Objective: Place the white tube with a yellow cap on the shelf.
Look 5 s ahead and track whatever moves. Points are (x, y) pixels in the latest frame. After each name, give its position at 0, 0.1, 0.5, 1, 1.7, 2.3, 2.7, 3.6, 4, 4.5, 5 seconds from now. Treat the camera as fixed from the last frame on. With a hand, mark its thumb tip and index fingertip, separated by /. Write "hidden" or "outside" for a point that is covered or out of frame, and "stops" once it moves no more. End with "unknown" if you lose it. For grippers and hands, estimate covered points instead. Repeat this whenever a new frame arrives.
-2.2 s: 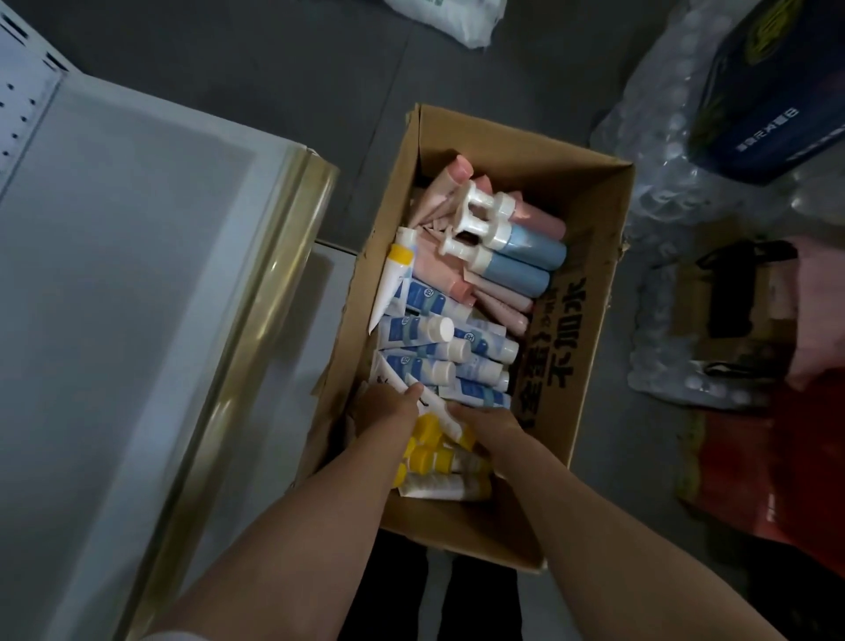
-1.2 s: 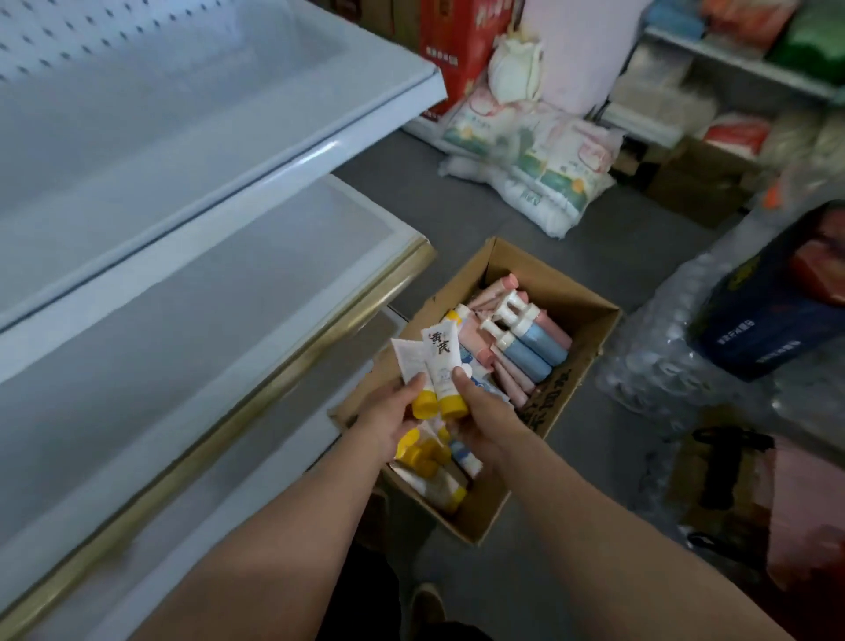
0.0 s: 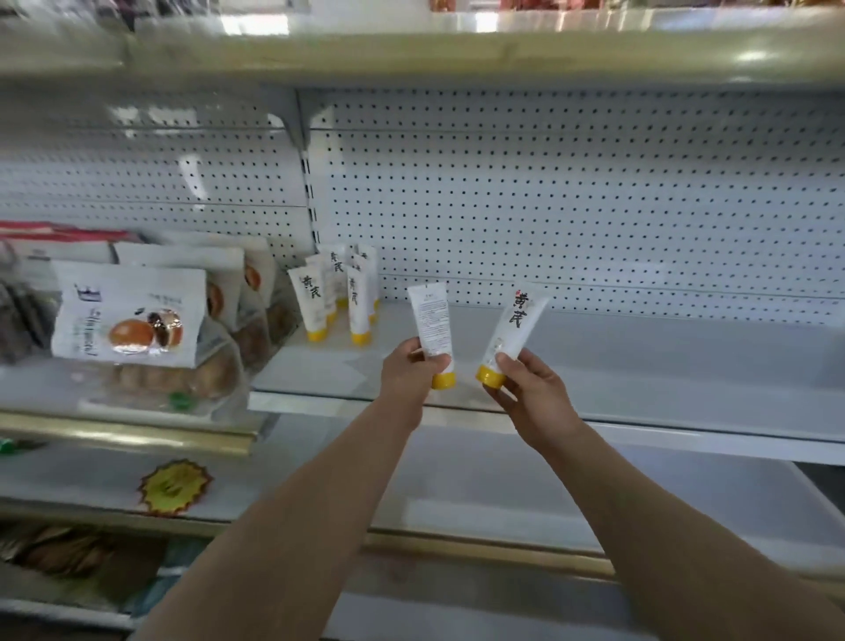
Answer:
white tube with yellow cap: (433, 333) (391, 328) (298, 314) (288, 317) (300, 322) (293, 327) stops
white tube with yellow cap: (512, 336) (478, 327) (378, 313) (347, 322) (350, 331) stops
left hand: (448, 362)/(437, 342) (404, 354)/(394, 336) (308, 342)/(299, 326) (297, 341)/(287, 323) (303, 344)/(298, 327) (298, 341)/(262, 345) (405, 322)/(382, 316) outside outside outside outside
right hand: (498, 360)/(497, 348) (461, 354)/(466, 339) (367, 343)/(379, 322) (341, 348)/(354, 325) (343, 356)/(357, 335) (345, 359)/(381, 339) (449, 345)/(471, 335) outside outside outside outside

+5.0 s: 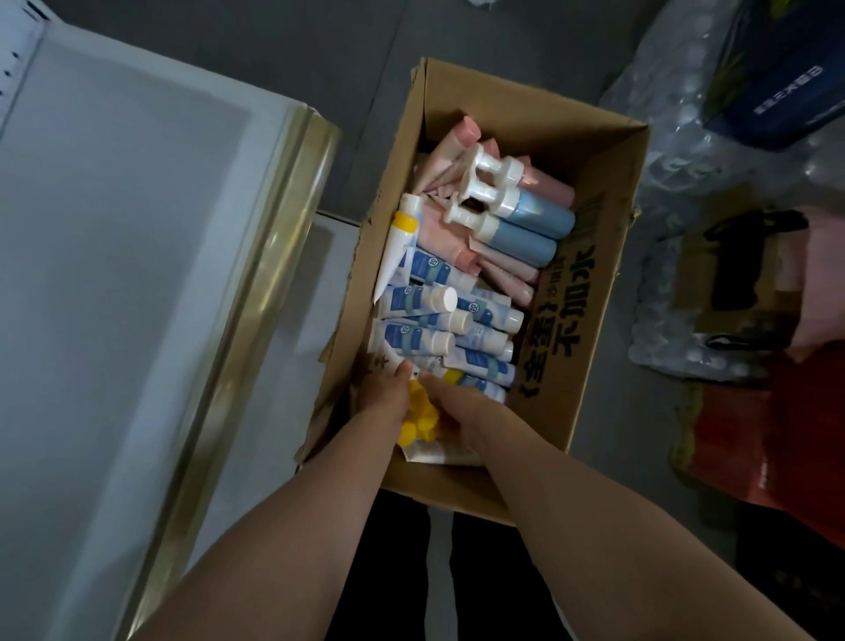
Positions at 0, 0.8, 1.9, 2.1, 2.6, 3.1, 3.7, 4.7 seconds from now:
white tube with yellow cap: (396, 383) (357, 356) hidden hidden hidden hidden hidden hidden
white tube with yellow cap: (420, 383) (433, 349) hidden hidden hidden hidden hidden hidden
left hand: (406, 351)/(391, 374) (344, 336)/(393, 338) unknown
right hand: (410, 367)/(426, 395) (459, 378)/(425, 372) unknown

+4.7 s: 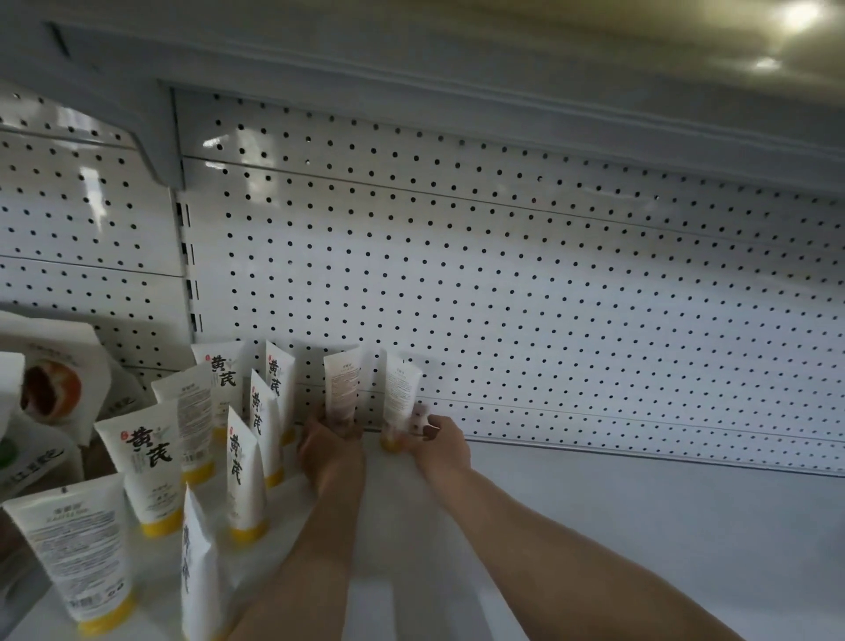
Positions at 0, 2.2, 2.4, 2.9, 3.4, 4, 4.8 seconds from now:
white tube with yellow cap: (343, 391) hidden hidden hidden hidden hidden (341, 374)
left hand: (355, 425)/(324, 419) outside outside outside outside outside outside
right hand: (397, 435)/(425, 419) outside outside outside outside outside outside

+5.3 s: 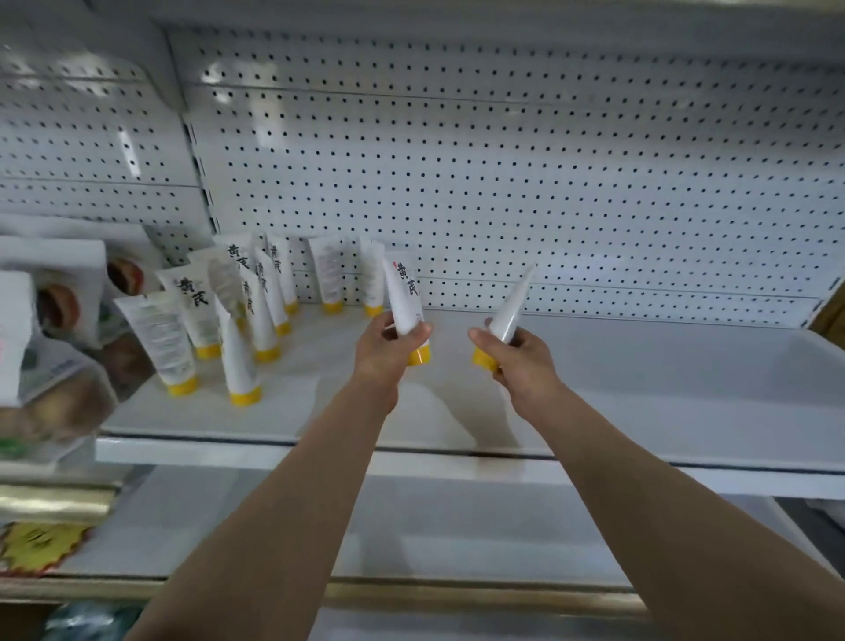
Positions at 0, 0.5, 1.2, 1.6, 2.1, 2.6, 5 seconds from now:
white tube with yellow cap: (407, 309) (339, 300) (326, 294) (327, 295) (326, 294) (322, 293) hidden
white tube with yellow cap: (507, 317) (441, 301) (381, 293) (366, 289) (366, 288) (366, 289) hidden
left hand: (430, 327)/(413, 317) (352, 323)/(338, 311) (336, 317)/(319, 310) (336, 322)/(318, 313) (330, 326)/(314, 317) (336, 326)/(310, 316) outside
right hand: (470, 330)/(481, 329) (412, 311)/(429, 318) (370, 319)/(382, 310) (362, 320)/(375, 312) (360, 323)/(375, 311) (355, 326)/(391, 305) outside

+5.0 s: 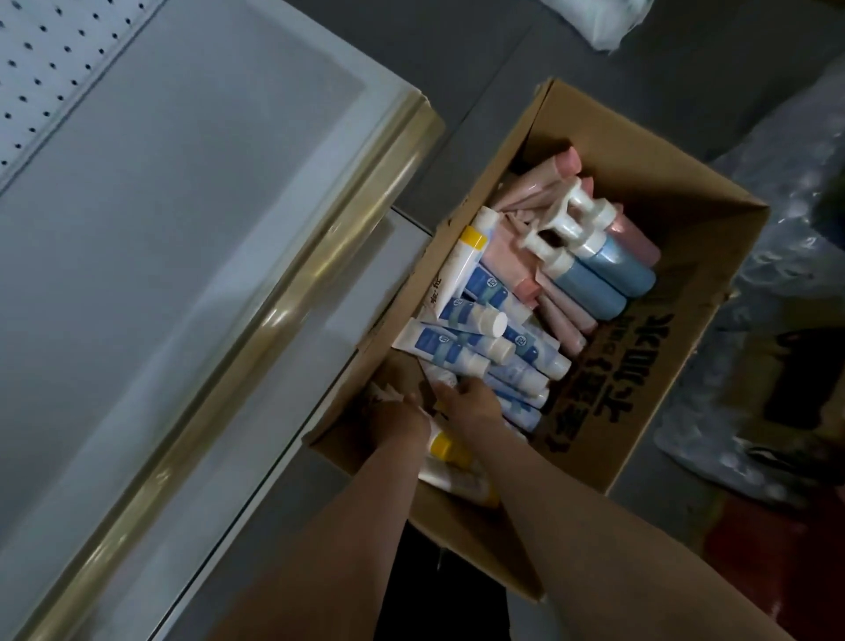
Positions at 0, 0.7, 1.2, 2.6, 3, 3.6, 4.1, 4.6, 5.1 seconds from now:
white tube with yellow cap: (403, 412) (419, 418) (300, 627) hidden hidden hidden hidden hidden hidden
white tube with yellow cap: (442, 386) (456, 417) (497, 402) hidden hidden hidden hidden hidden hidden
left hand: (405, 399)/(385, 388) (442, 406)/(411, 407) (390, 469)/(333, 434) unknown
right hand: (434, 380)/(448, 391) (456, 428)/(461, 436) (471, 478)/(478, 399) unknown

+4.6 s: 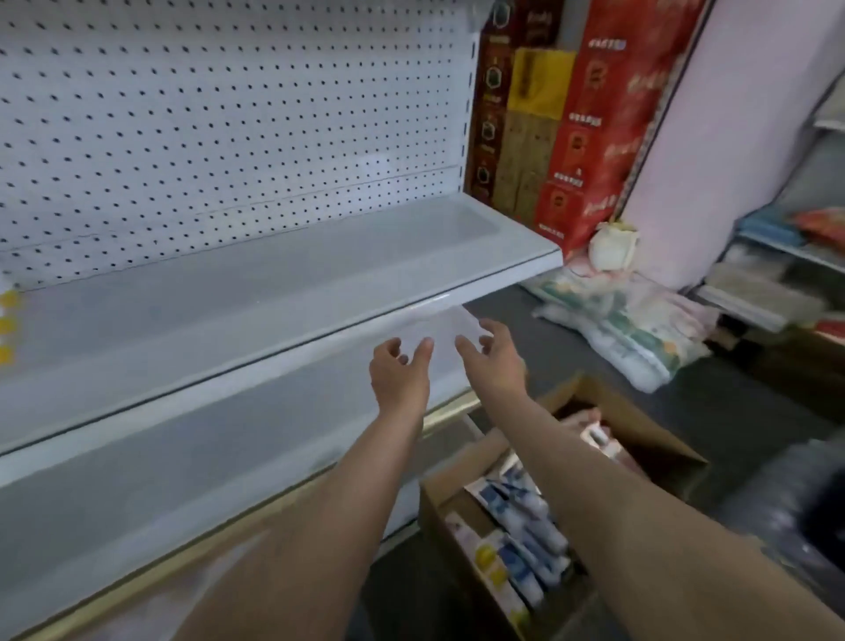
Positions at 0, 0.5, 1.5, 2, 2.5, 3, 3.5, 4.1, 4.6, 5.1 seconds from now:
white tube with yellow cap: hidden hidden hidden (481, 547) (475, 545) (490, 449) (343, 334) outside outside outside
white tube with yellow cap: hidden hidden (486, 535) (543, 497) (547, 494) (559, 434) (435, 314) (70, 288) outside outside
left hand: (425, 336)/(396, 338) (516, 437)/(491, 440) (485, 466)/(476, 480) (508, 528)/(494, 556) (500, 558)/(481, 542) (513, 472)/(484, 467) (369, 369)/(347, 343) outside outside outside
right hand: (460, 333)/(481, 321) (566, 452)/(567, 462) (488, 534)/(492, 554) (534, 515)/(532, 520) (536, 515)/(536, 516) (539, 467)/(545, 454) (410, 372)/(421, 344) (50, 362)/(78, 318) outside outside

